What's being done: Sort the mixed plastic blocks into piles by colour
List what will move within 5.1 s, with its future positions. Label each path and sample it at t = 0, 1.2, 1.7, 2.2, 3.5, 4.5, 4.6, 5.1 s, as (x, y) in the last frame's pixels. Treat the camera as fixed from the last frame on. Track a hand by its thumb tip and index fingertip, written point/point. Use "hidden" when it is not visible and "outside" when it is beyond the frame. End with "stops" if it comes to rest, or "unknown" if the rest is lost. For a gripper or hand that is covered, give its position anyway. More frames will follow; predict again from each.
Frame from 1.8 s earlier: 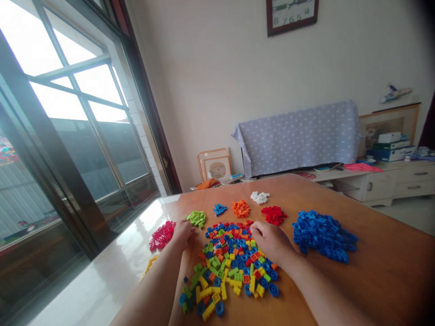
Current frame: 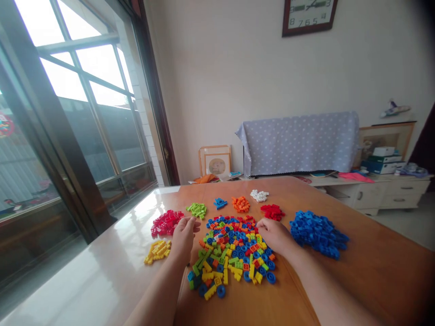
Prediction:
left hand: (196, 219)/(197, 222) (212, 228)/(211, 231) (213, 232)/(213, 236) (217, 233)/(217, 237) (216, 240)/(215, 241) (216, 242)/(214, 239) (215, 241)/(214, 239) (212, 238)/(212, 238)
right hand: (262, 229)/(259, 231) (262, 243)/(260, 245) (261, 249)/(260, 247) (257, 239)/(261, 245) unknown

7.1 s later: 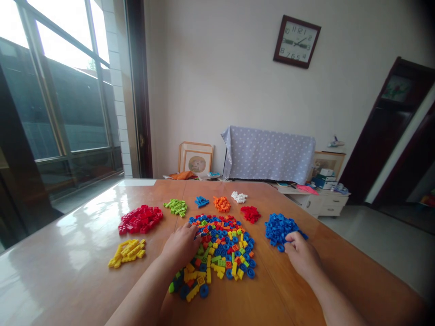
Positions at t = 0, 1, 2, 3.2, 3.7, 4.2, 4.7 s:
small light blue block: hidden hidden hidden hidden hidden (196, 236) (190, 217)
left hand: (201, 237)/(198, 236) (194, 239)/(195, 235) (184, 242)/(189, 243) (193, 251)/(191, 249) (193, 240)/(195, 240) (190, 243)/(195, 236) (181, 252)/(180, 245)
right hand: (287, 244)/(286, 242) (245, 244)/(243, 246) (210, 249)/(205, 249) (208, 252)/(204, 251) (208, 246)/(203, 241) (207, 243)/(204, 245) (196, 221)/(195, 219)

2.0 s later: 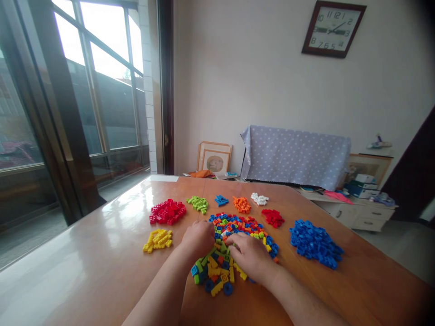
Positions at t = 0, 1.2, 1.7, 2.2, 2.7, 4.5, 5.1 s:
small light blue block: hidden hidden hidden (220, 232) (212, 213) hidden hidden
left hand: (208, 236)/(212, 238) (217, 246)/(214, 244) (216, 236)/(218, 236) (214, 238)/(218, 232) (205, 246)/(203, 238) stops
right hand: (233, 247)/(228, 246) (231, 249)/(227, 248) (232, 243)/(226, 238) (230, 240)/(227, 242) (218, 217)/(217, 216) (211, 208)/(213, 199) (219, 214)/(217, 208)

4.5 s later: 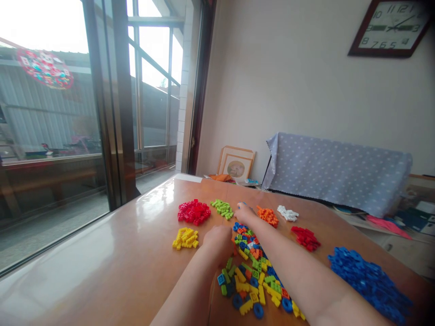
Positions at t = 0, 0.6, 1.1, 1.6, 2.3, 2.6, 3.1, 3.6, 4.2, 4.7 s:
left hand: (230, 250)/(229, 242) (230, 252)/(230, 242) (232, 249)/(234, 241) (249, 256)/(240, 248) (247, 256)/(246, 254) (233, 244)/(236, 241) (206, 222)/(206, 227) (233, 235)/(227, 235) (231, 233)/(219, 233) (227, 235)/(226, 235)
right hand: (236, 214)/(237, 205) (247, 222)/(244, 215) (273, 248)/(267, 244) (271, 255)/(265, 256) (276, 253)/(270, 253) stops

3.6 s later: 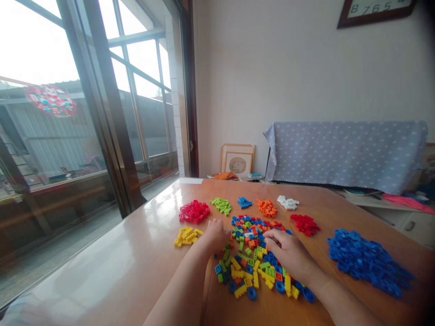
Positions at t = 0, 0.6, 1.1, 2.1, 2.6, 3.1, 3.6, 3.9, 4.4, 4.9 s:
small orange block: hidden hidden hidden (244, 229) (257, 234) hidden hidden hidden hidden hidden
left hand: (228, 230)/(224, 230) (227, 228)/(216, 229) (223, 230)/(223, 230) (243, 233)/(245, 229) (261, 231)/(253, 234) (240, 220)/(236, 227) (235, 219)/(233, 226) (234, 219)/(233, 225) (236, 228)/(238, 229) (247, 246)/(252, 247)
right hand: (267, 240)/(263, 240) (267, 241)/(263, 240) (268, 240)/(263, 240) (265, 243)/(259, 242) (263, 240)/(260, 241) (274, 212)/(277, 217) (272, 204)/(273, 208) (276, 213)/(276, 215) (284, 232)/(280, 231) (281, 237)/(276, 235)

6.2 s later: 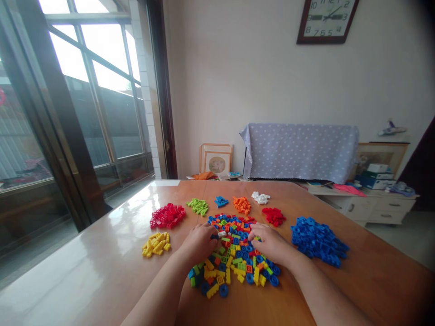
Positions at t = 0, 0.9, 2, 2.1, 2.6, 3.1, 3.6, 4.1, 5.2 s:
left hand: (214, 242)/(219, 239) (221, 241)/(225, 238) (222, 240)/(223, 237) (222, 240)/(223, 237) (220, 239)/(222, 236) (219, 239)/(221, 237) (218, 236)/(221, 236) (223, 240)/(225, 236) (235, 242)/(240, 231)
right hand: (256, 242)/(251, 241) (249, 241)/(246, 236) (283, 233)/(284, 237) (282, 233)/(285, 238) (280, 236)/(280, 239) (278, 246)/(275, 244) (269, 238)/(269, 240) (263, 239)/(267, 242) (248, 232)/(247, 235)

